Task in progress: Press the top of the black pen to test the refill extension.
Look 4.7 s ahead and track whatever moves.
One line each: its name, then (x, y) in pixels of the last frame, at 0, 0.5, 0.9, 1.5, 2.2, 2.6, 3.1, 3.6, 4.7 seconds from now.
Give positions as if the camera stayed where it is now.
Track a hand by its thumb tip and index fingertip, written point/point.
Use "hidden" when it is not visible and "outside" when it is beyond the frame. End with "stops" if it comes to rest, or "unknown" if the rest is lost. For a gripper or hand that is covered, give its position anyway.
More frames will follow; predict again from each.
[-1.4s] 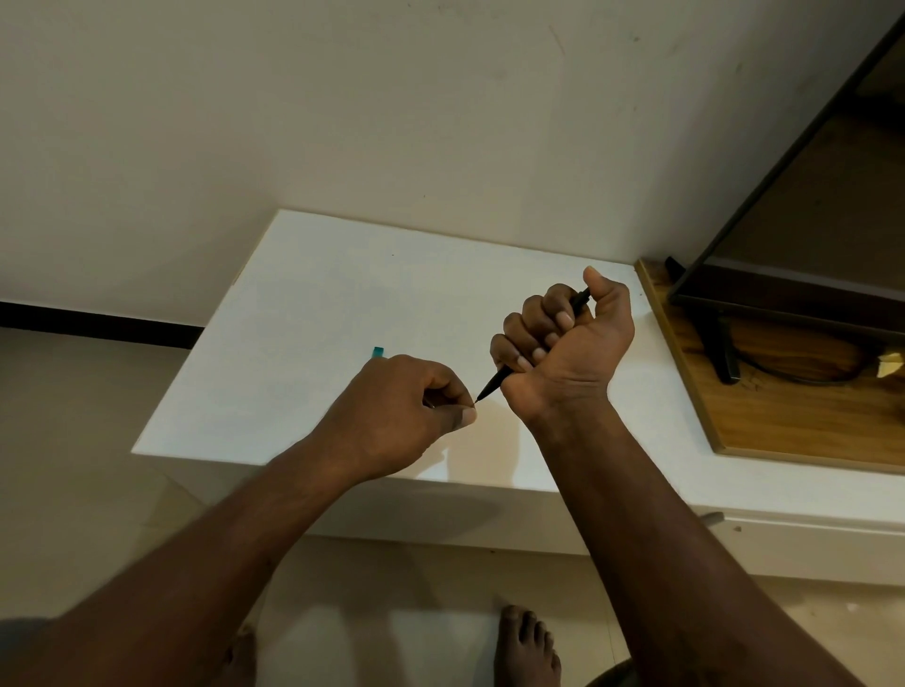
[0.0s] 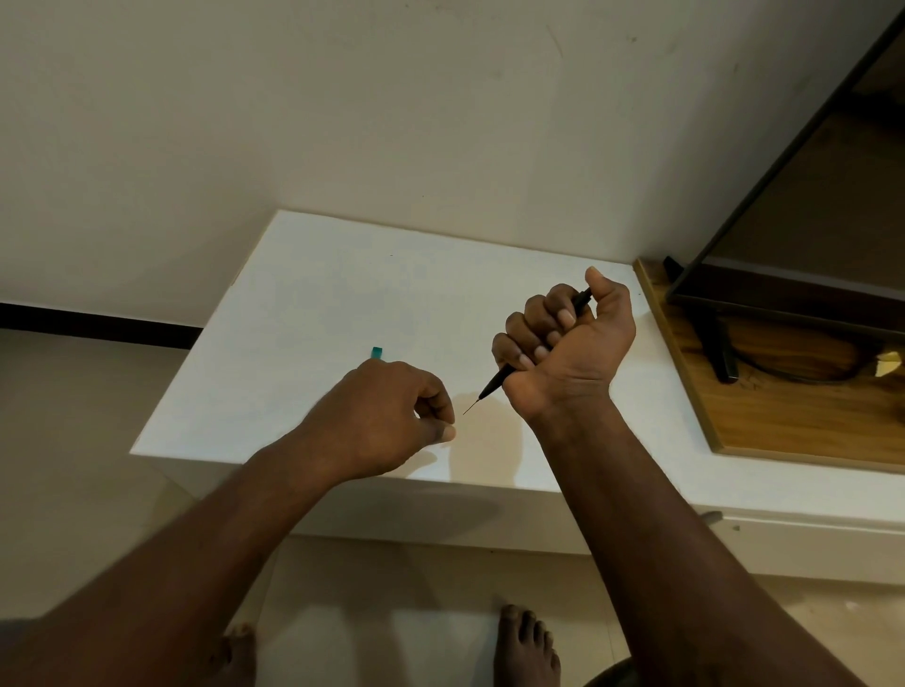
left hand: (454, 426)/(446, 422) (439, 377)/(445, 419) (453, 361)/(458, 427) (460, 357)/(465, 425) (460, 356)/(467, 425) (462, 355)/(467, 426) (461, 354)/(467, 425) (460, 351)/(470, 422) (448, 339)/(474, 412)
right hand: (578, 280)/(564, 328) (579, 278)/(564, 327) (579, 273)/(559, 327) (576, 274)/(558, 326) (573, 276)/(559, 327) (571, 279)/(561, 328) (570, 280)/(561, 327) (569, 280)/(561, 328) (580, 254)/(544, 329)

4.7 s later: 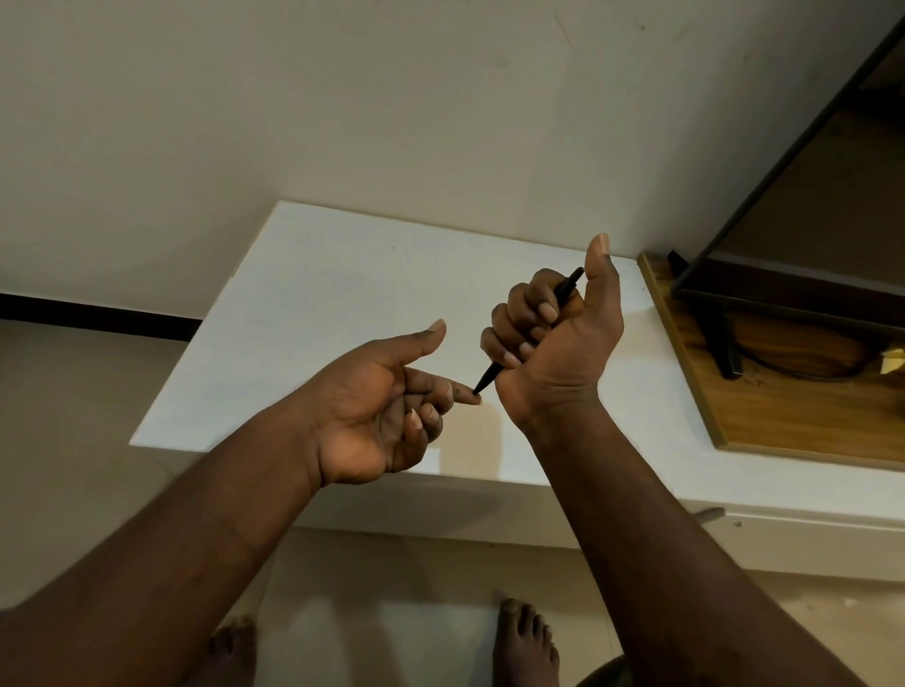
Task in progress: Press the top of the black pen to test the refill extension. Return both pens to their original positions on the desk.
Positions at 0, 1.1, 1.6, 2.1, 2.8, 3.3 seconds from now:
black mechanical pencil: (530, 330) (469, 295) (428, 327) (448, 360) stops
clear lead refill case with teal cap: (376, 349) (376, 349) (376, 349) (373, 361) (399, 362) (403, 359)
left hand: (451, 331)/(477, 406) (442, 349)/(441, 367) (442, 365)/(434, 388) (390, 372)/(376, 343) (398, 371)/(380, 361) (415, 368)/(389, 355)
right hand: (587, 246)/(549, 322) (475, 289)/(442, 290) (434, 339)/(431, 347) (457, 379)/(452, 393) (461, 380)/(465, 386) (461, 373)/(465, 382)

